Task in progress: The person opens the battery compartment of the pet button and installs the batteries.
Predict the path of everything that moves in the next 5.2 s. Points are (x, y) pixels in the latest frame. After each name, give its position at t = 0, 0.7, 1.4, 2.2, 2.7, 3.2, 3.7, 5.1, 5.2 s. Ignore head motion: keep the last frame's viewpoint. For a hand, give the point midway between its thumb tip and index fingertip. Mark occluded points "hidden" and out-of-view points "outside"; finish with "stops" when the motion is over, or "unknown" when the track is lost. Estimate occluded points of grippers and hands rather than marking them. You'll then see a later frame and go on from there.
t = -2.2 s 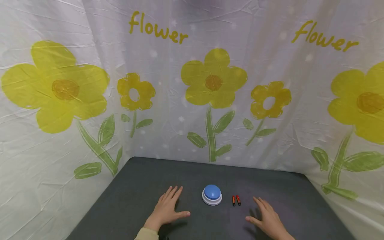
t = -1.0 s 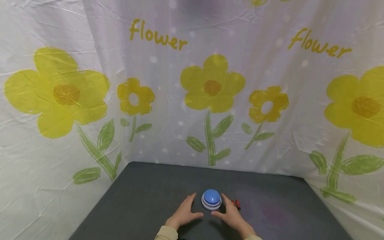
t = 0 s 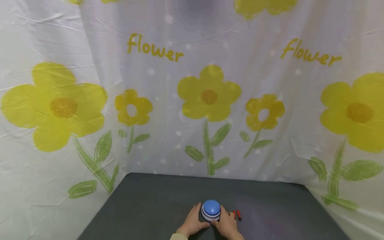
blue and white pet button: (211, 210) (210, 212) (204, 200) (208, 208) (208, 210) (208, 216) stops
white battery cover: hidden hidden hidden (206, 212) (207, 215) (209, 220) stops
left hand: (201, 213) (203, 213) (195, 202) (199, 210) (198, 212) (202, 215) stops
right hand: (213, 213) (212, 214) (208, 202) (214, 203) (211, 205) (210, 217) (211, 220) (206, 226) (207, 226)

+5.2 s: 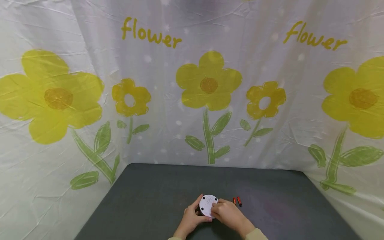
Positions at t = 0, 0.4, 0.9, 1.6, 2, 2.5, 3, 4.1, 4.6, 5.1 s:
white battery cover: (208, 210) (208, 210) (208, 209) (209, 210) (210, 211) (229, 204) (261, 209) (268, 210) stops
right hand: (208, 214) (208, 214) (208, 212) (207, 211) (207, 212) (226, 205) (258, 210) (266, 208) (247, 196) (235, 200)

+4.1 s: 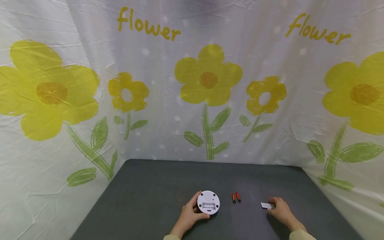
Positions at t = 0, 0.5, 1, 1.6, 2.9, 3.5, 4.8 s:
red and black battery: (239, 197) (239, 197) (239, 197) (238, 197) (241, 196) (226, 195) (208, 205)
right hand: (264, 204) (246, 193) (234, 196) (235, 200) (238, 196) (224, 194) (209, 204)

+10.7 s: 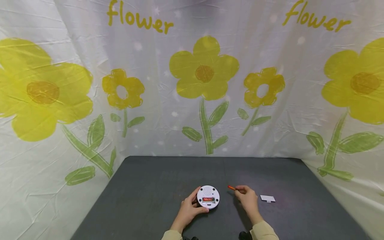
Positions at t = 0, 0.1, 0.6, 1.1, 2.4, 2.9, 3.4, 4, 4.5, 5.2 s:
red and black battery: (233, 189) (232, 188) (220, 188) (209, 201) hidden hidden (207, 203) stops
right hand: (232, 189) (230, 188) (218, 184) (205, 196) (204, 192) (205, 194) (205, 195) (211, 194) (235, 191) (261, 198)

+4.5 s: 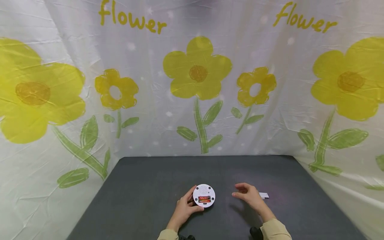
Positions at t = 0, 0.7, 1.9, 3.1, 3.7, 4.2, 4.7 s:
white battery cover: (263, 195) (261, 195) (237, 193) (205, 200) stops
right hand: (230, 189) (255, 194) (231, 195) (200, 201) stops

